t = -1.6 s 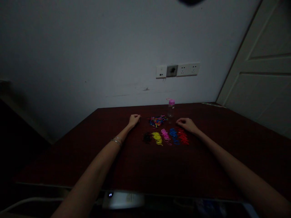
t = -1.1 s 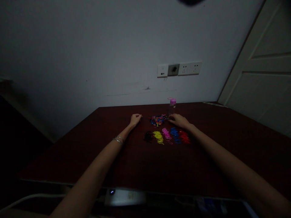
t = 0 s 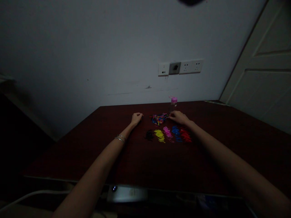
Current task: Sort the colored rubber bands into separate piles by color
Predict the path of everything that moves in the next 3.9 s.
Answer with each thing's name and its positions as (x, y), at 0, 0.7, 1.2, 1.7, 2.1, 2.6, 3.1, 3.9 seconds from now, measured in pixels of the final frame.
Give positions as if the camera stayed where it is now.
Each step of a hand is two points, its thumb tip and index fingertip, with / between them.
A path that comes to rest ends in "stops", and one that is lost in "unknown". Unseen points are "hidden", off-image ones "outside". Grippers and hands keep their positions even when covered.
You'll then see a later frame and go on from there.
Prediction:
yellow rubber band: (169, 117) (170, 113) (164, 123) (160, 131) hidden hidden hidden hidden
left hand: (142, 114)/(143, 117) (142, 114)/(143, 116) (142, 114)/(143, 116) (142, 115)/(143, 116) (144, 117)/(145, 118) (150, 120)/(149, 120) (151, 120)/(150, 120) (148, 117)/(148, 118)
right hand: (169, 118)/(170, 117) (173, 113)/(172, 112) (166, 124)/(164, 123) (162, 135)/(161, 132) (175, 121)/(174, 121) (183, 121)/(182, 122) stops

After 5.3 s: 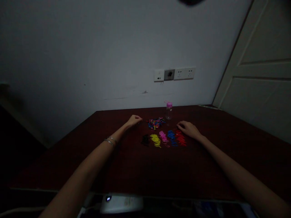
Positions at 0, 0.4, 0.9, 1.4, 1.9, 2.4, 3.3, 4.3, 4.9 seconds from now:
right hand: (178, 126)/(177, 126) (179, 126)/(177, 126) (172, 125)/(170, 125) (163, 126)/(160, 124) (163, 126)/(160, 125) (163, 126)/(159, 125) (161, 119)/(160, 118) (159, 125)/(157, 125) (175, 122)/(174, 122)

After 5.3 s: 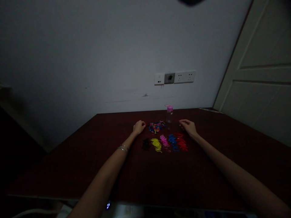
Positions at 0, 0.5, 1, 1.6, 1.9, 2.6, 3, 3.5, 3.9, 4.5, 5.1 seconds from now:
red rubber band: hidden hidden (159, 123) (179, 135) hidden hidden hidden hidden hidden hidden hidden
left hand: (145, 125)/(146, 125) (142, 122)/(143, 123) (158, 124)/(159, 124) (177, 135)/(178, 135) (162, 120)/(162, 121) (140, 118)/(141, 121) (140, 119)/(141, 122) stops
right hand: (180, 121)/(180, 122) (178, 123)/(178, 123) (179, 123)/(179, 123) (179, 122)/(179, 123) (179, 123)/(179, 123) (178, 134)/(179, 138) (178, 135)/(179, 139) (177, 129)/(177, 132) (169, 127)/(169, 127) (169, 125)/(168, 126) (169, 122)/(169, 124)

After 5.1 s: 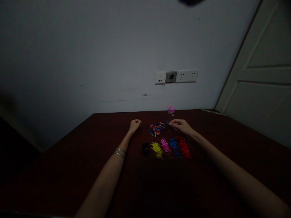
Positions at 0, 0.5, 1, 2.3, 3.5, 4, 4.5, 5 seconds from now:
blue rubber band: (168, 124) (174, 136) hidden hidden hidden hidden hidden hidden
blue rubber band: hidden hidden (149, 130) (149, 128) (177, 152) hidden hidden hidden
left hand: (141, 121)/(142, 124) (141, 121)/(142, 123) (147, 130)/(149, 129) (148, 128)/(148, 128) (175, 151)/(178, 152) (149, 125)/(148, 127) (142, 123)/(143, 127) (142, 124)/(143, 128)
right hand: (170, 124)/(170, 126) (176, 136)/(175, 137) (175, 137)/(174, 137) (175, 135)/(175, 136) (177, 133)/(176, 134) (175, 134)/(175, 135) (166, 136)/(164, 136) (158, 134)/(155, 132)

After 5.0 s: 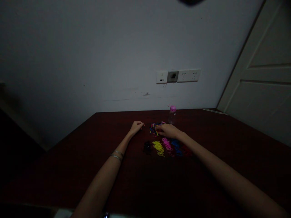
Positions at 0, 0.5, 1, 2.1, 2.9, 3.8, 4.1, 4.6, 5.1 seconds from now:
yellow rubber band: (156, 130) (159, 130) (162, 132) hidden hidden hidden hidden hidden hidden
left hand: (144, 123)/(145, 127) (144, 124)/(145, 127) (144, 124)/(145, 127) (150, 131)/(151, 130) (152, 129)/(153, 129) (153, 129)/(152, 131) (146, 124)/(145, 128) stops
right hand: (160, 133)/(156, 131) (161, 130)/(160, 131) (165, 132)/(164, 133) (172, 133)/(171, 134) (178, 131)/(176, 132) (176, 132)/(175, 134) (174, 133)/(172, 134) (159, 136)/(157, 137) (162, 136)/(160, 136)

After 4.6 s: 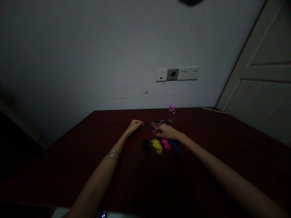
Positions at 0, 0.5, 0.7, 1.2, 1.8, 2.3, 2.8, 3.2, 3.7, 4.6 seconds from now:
black rubber band: hidden (158, 131) (158, 131) (156, 127) (146, 143) hidden hidden hidden hidden hidden
left hand: (144, 122)/(143, 126) (143, 122)/(143, 126) (143, 122)/(143, 126) (143, 122)/(143, 126) (143, 122)/(143, 126) (143, 122)/(143, 126) (146, 128)/(145, 129) (150, 132)/(149, 130) stops
right hand: (158, 135)/(155, 135) (160, 134)/(158, 135) (160, 134)/(158, 135) (159, 127)/(157, 128) (151, 143)/(148, 143) (174, 128)/(174, 129) (182, 126)/(181, 127) stops

